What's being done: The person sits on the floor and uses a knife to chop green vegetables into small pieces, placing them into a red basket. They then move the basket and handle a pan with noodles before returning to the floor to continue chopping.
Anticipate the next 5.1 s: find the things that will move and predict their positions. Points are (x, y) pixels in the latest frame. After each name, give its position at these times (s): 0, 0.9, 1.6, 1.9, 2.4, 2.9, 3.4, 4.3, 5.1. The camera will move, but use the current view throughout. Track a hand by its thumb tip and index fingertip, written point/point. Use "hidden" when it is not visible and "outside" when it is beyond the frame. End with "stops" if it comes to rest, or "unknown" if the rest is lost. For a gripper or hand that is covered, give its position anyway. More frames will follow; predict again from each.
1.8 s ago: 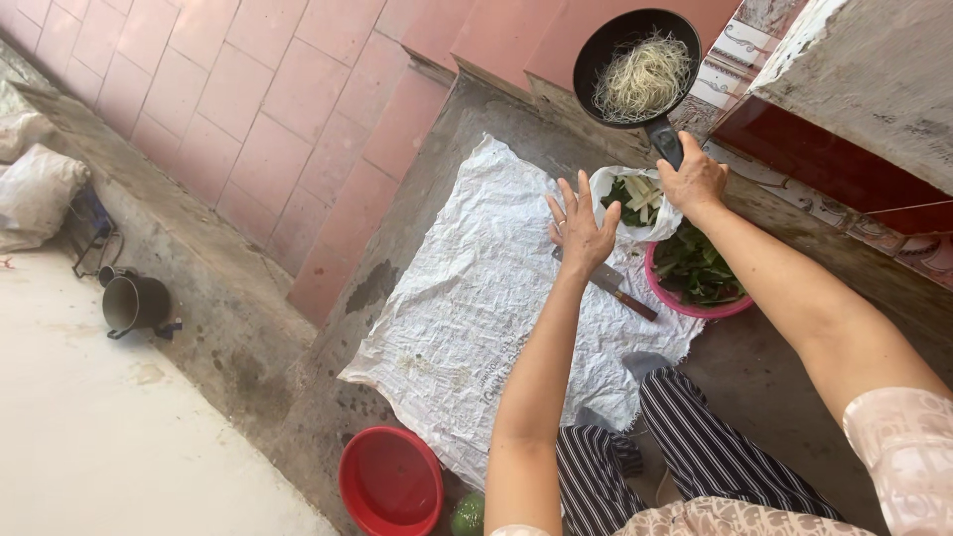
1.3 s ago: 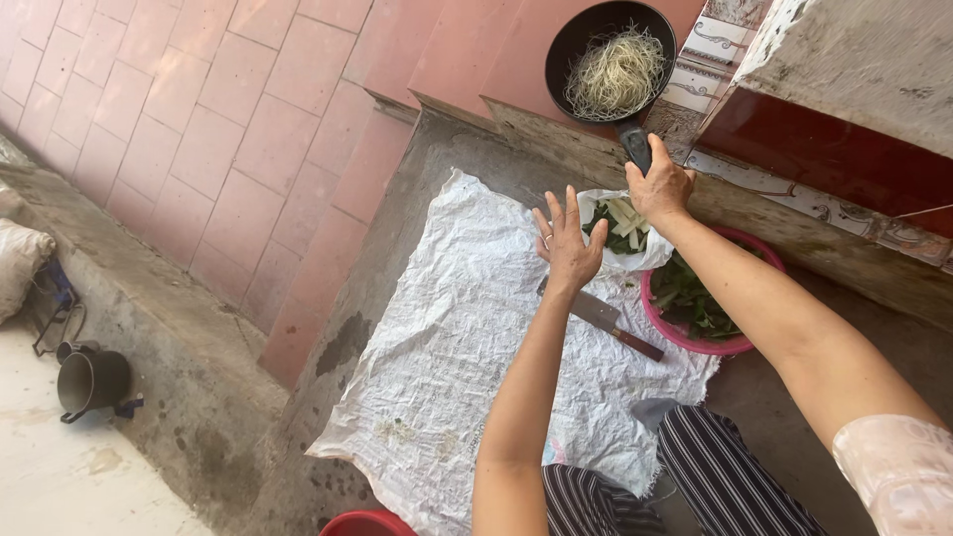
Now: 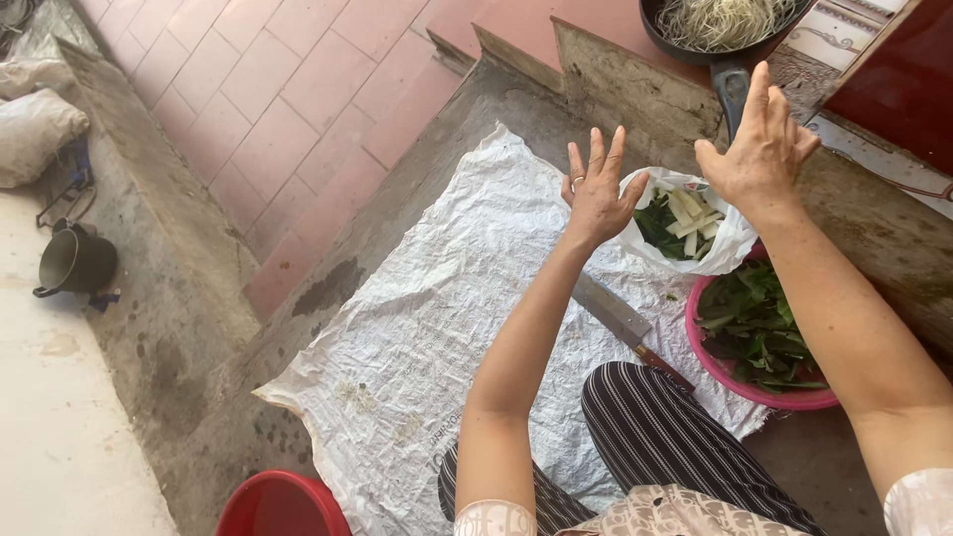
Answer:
red plastic basin: (281, 511) (281, 511) (281, 511) (281, 511) (281, 511) (281, 511) (281, 511) outside outside
left hand: (648, 177)/(623, 131) (519, 373)/(480, 347) outside outside outside outside outside outside outside/(469, 500)
right hand: (702, 153)/(770, 67) (547, 413)/(497, 385) outside outside outside outside outside/(365, 530) outside/(385, 530) (555, 495)/(522, 458)

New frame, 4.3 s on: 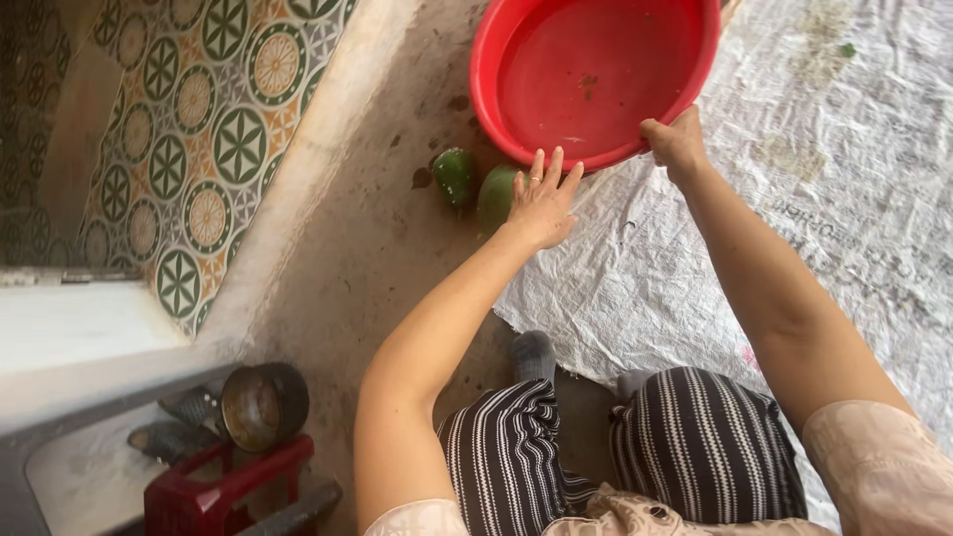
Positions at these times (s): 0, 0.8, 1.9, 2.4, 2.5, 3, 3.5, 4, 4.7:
red plastic basin: (594, 70) (570, 113) stops
cleaver with wooden handle: outside outside outside outside outside (659, 198) (547, 186) (583, 104) (594, 100)
small green papaya: (453, 176) (453, 176) (453, 176) (453, 176) (453, 176) (453, 176) (453, 176) (434, 187) (424, 121)
left hand: (573, 220)/(579, 161) (762, 292)/(836, 236) (936, 389)/outside (801, 268)/(869, 206) (746, 248)/(796, 183) (540, 256)/(521, 182) (455, 228)/(413, 194) (467, 203)/(410, 169) (452, 134)/(414, 114)
right hand: (645, 125)/(649, 120) (817, 327)/(881, 280) outside (931, 350)/outside (885, 308)/(943, 286) (675, 189)/(689, 182) (582, 154)/(585, 146) (660, 136)/(666, 121) (661, 149)/(677, 116)

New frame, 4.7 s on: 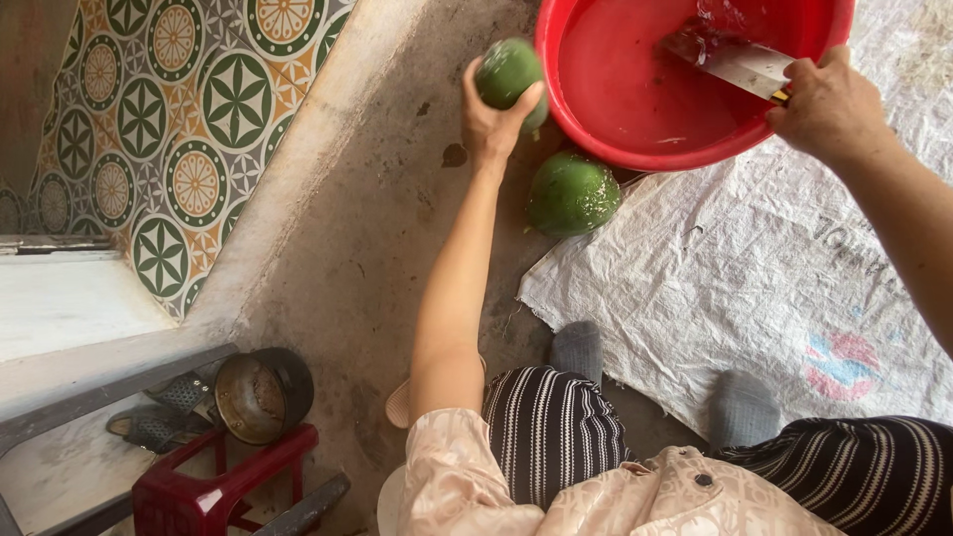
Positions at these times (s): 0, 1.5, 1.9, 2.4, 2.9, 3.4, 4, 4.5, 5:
cleaver with wooden handle: (744, 67) (746, 54) (694, 44) (754, 38) (685, 70) (735, 69) (732, 94) (618, 161) (635, 71)
small green papaya: (509, 77) (675, 71) (720, 82) (713, 39) (651, 71) (690, 65) outside stops
large green papaya: (572, 194) (572, 194) (572, 194) (572, 194) (572, 194) (572, 194) (572, 194) (578, 203) (554, 96)
left hand: (536, 95)/(482, 65) (616, 121)/(600, 81) (614, 130)/(602, 94) (611, 131)/(599, 99) (608, 136)/(597, 109) (608, 149)/(595, 120) (607, 167)/(570, 120) (568, 225)/(548, 185) (537, 135)/(508, 74)
right hand: (775, 126)/(798, 87) (798, 93)/(791, 67) (775, 105)/(757, 69) (784, 79)/(779, 47) (762, 119)/(736, 89) (787, 118)/(763, 85) (718, 168)/(715, 176) (619, 230)/(612, 226) (623, 118)/(613, 109)

